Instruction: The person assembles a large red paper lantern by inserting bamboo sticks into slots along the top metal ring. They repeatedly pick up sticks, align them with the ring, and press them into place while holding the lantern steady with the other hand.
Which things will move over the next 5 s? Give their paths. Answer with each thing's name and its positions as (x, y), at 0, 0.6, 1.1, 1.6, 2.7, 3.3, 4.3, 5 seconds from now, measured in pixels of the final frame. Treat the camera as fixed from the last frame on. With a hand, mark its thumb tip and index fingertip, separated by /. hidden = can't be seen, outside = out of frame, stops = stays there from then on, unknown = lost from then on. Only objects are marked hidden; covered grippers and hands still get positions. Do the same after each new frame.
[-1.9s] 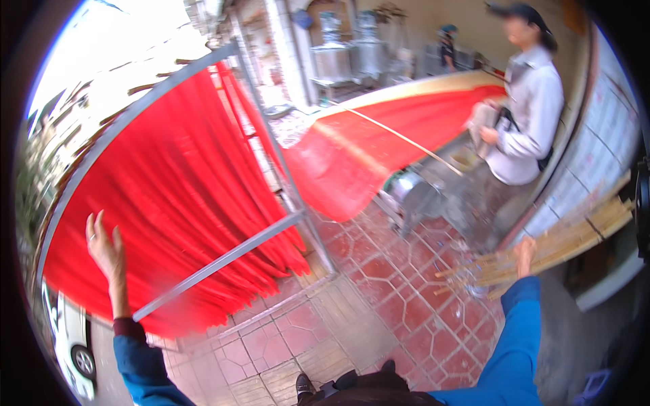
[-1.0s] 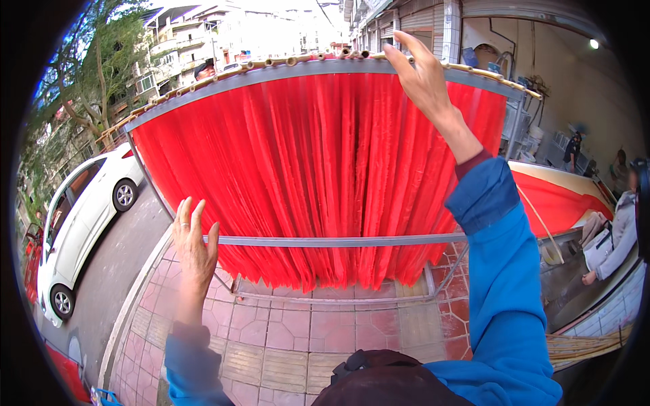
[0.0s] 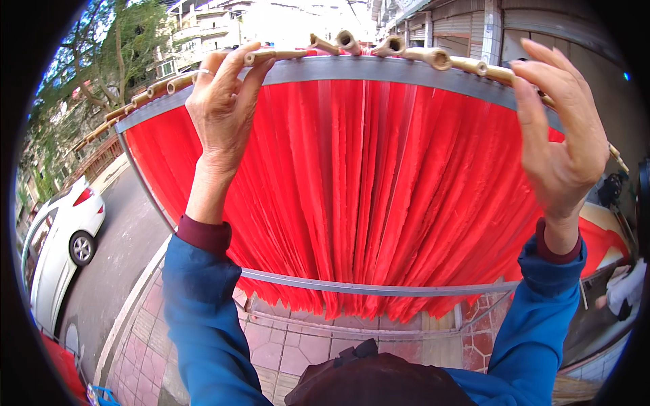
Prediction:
bamboo pole: hidden (230, 71) (230, 71) (230, 71) (242, 59) (247, 62) hidden hidden
left hand: (268, 64)/(258, 43) (282, 60)/(276, 37) (277, 62)/(268, 28) (261, 79)/(265, 47) (214, 90)/(216, 69) (226, 99)/(225, 75) (203, 90)/(191, 81) (205, 78)/(203, 66)
right hand: (519, 75)/(516, 54) (278, 50)/(287, 48) (302, 47)/(302, 48) (264, 51)/(278, 48) (222, 67)/(231, 59) (220, 76)/(236, 58) (189, 70)/(203, 67) (184, 68)/(195, 78)

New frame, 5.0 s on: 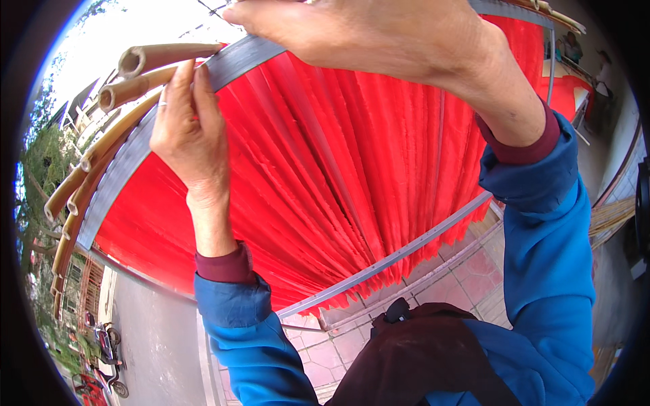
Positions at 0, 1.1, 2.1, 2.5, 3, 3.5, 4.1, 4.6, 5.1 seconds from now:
bamboo pole: hidden hidden (101, 132) (103, 121) (94, 137) (111, 89) hidden hidden hidden
left hand: (202, 74)/(193, 56) (186, 123)/(174, 122) (165, 133)/(159, 112) (151, 148)/(137, 129) (143, 157)/(130, 136) (135, 160)/(122, 144) (132, 173)/(121, 160) (132, 180)/(121, 167) (124, 189)/(112, 175)
right hand: outside/(292, 5) (171, 75)/(188, 72) (119, 137)/(128, 125) (117, 122)/(122, 115) (103, 147)/(105, 118) (111, 113)/(122, 103) (84, 174)/(80, 163) (78, 179)/(78, 175) (82, 198)/(88, 187)

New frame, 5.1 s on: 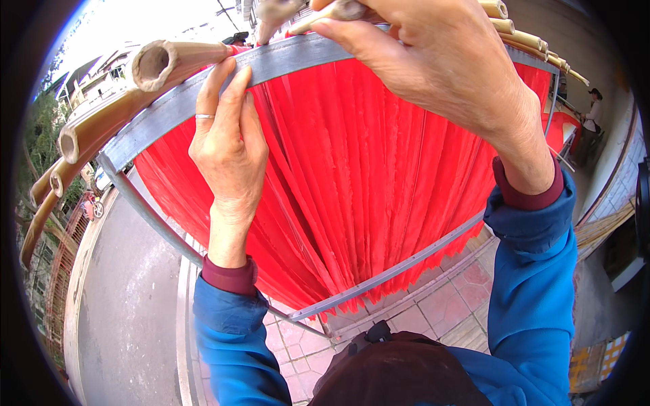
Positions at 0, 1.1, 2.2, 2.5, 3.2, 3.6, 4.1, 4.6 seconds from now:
thick bamboo pole: (173, 61) (173, 61) (250, 44) (247, 46) hidden hidden hidden hidden
bamboo pole: (96, 124) (96, 124) (96, 124) (96, 124) (139, 95) (156, 81) (149, 78) (160, 78)
bamboo pole: (274, 15) (335, 8) hidden hidden hidden hidden hidden hidden
left hand: (240, 97)/(248, 65) (214, 112)/(218, 84) (212, 126)/(173, 88) (214, 123)/(173, 71) (245, 128)/(208, 71) (178, 174)/(163, 159) (154, 107)/(136, 95) (154, 113)/(135, 97)
right hand: (324, 24)/(347, 24) (279, 24)/(293, 11) (247, 61)/(217, 29) (265, 72)/(224, 27) (184, 96)/(191, 55) (192, 88)/(206, 46) (205, 67)/(214, 38) (198, 80)/(214, 43)

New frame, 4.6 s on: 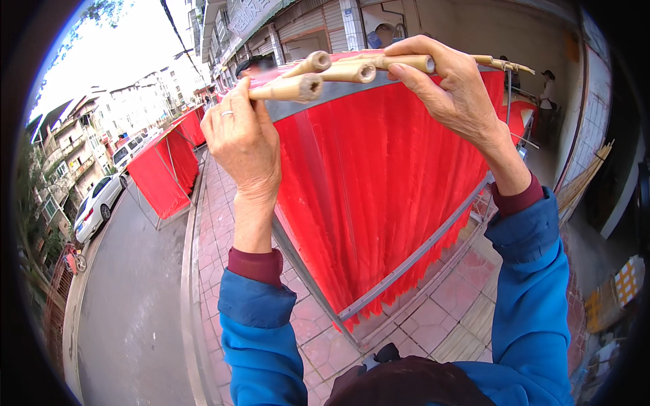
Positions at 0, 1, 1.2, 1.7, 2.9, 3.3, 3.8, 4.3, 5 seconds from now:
bamboo pole: (350, 73) (328, 65) (335, 65) hidden hidden hidden hidden hidden hidden
left hand: (257, 99)/(246, 78) (243, 100)/(227, 89) (236, 98)/(226, 95) (227, 102)/(214, 95) (446, 193)/(446, 169) (479, 163)/(484, 149) (502, 141)/(506, 129) (499, 97)/(505, 86) (485, 71)/(491, 62)
right hand: (387, 73)/(387, 57) (337, 70)/(358, 76) (350, 58)/(368, 73) (353, 73)/(362, 63) (516, 244)/(506, 221) (544, 188)/(529, 169) (559, 142)/(561, 142) (540, 112)/(537, 108) (516, 67)/(515, 61)

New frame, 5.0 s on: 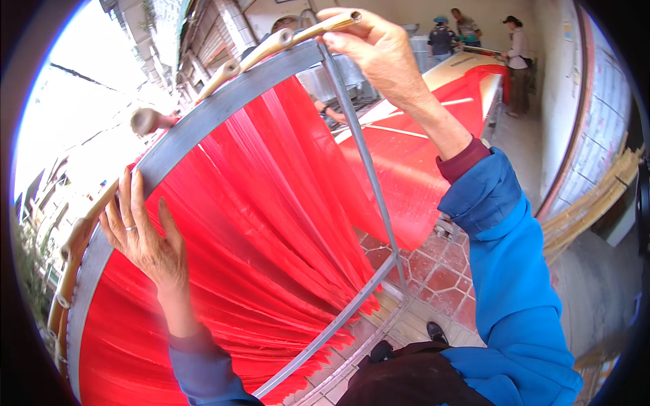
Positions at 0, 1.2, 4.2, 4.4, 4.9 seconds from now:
left hand: (155, 201)/(136, 173) (149, 208)/(113, 183) (226, 81)/(215, 78) (237, 78)/(230, 73) (237, 60)/(237, 60)
right hand: (318, 39)/(313, 15) (275, 66)/(262, 28) (238, 58)/(255, 48) (271, 46)/(284, 53) (266, 50)/(255, 50)

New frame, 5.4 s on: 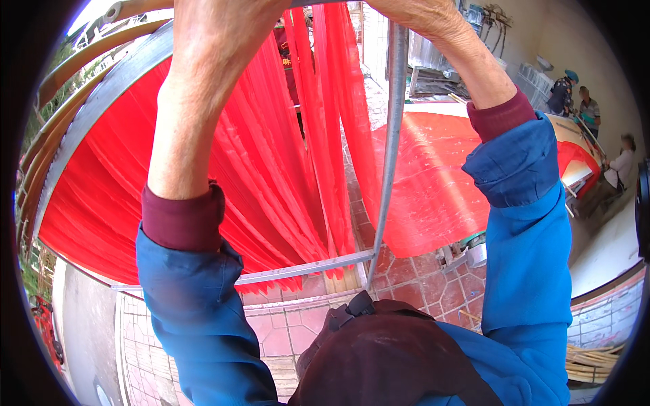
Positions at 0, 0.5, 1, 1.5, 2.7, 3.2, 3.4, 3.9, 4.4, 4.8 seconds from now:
slim bamboo pole: hidden hidden (150, 7) (150, 7) outside outside outside outside outside outside
left hand: outside outside outside (260, 49)/(244, 11) outside outside outside (190, 23)/(188, 3) (136, 20)/(135, 22) (142, 14)/(141, 20)

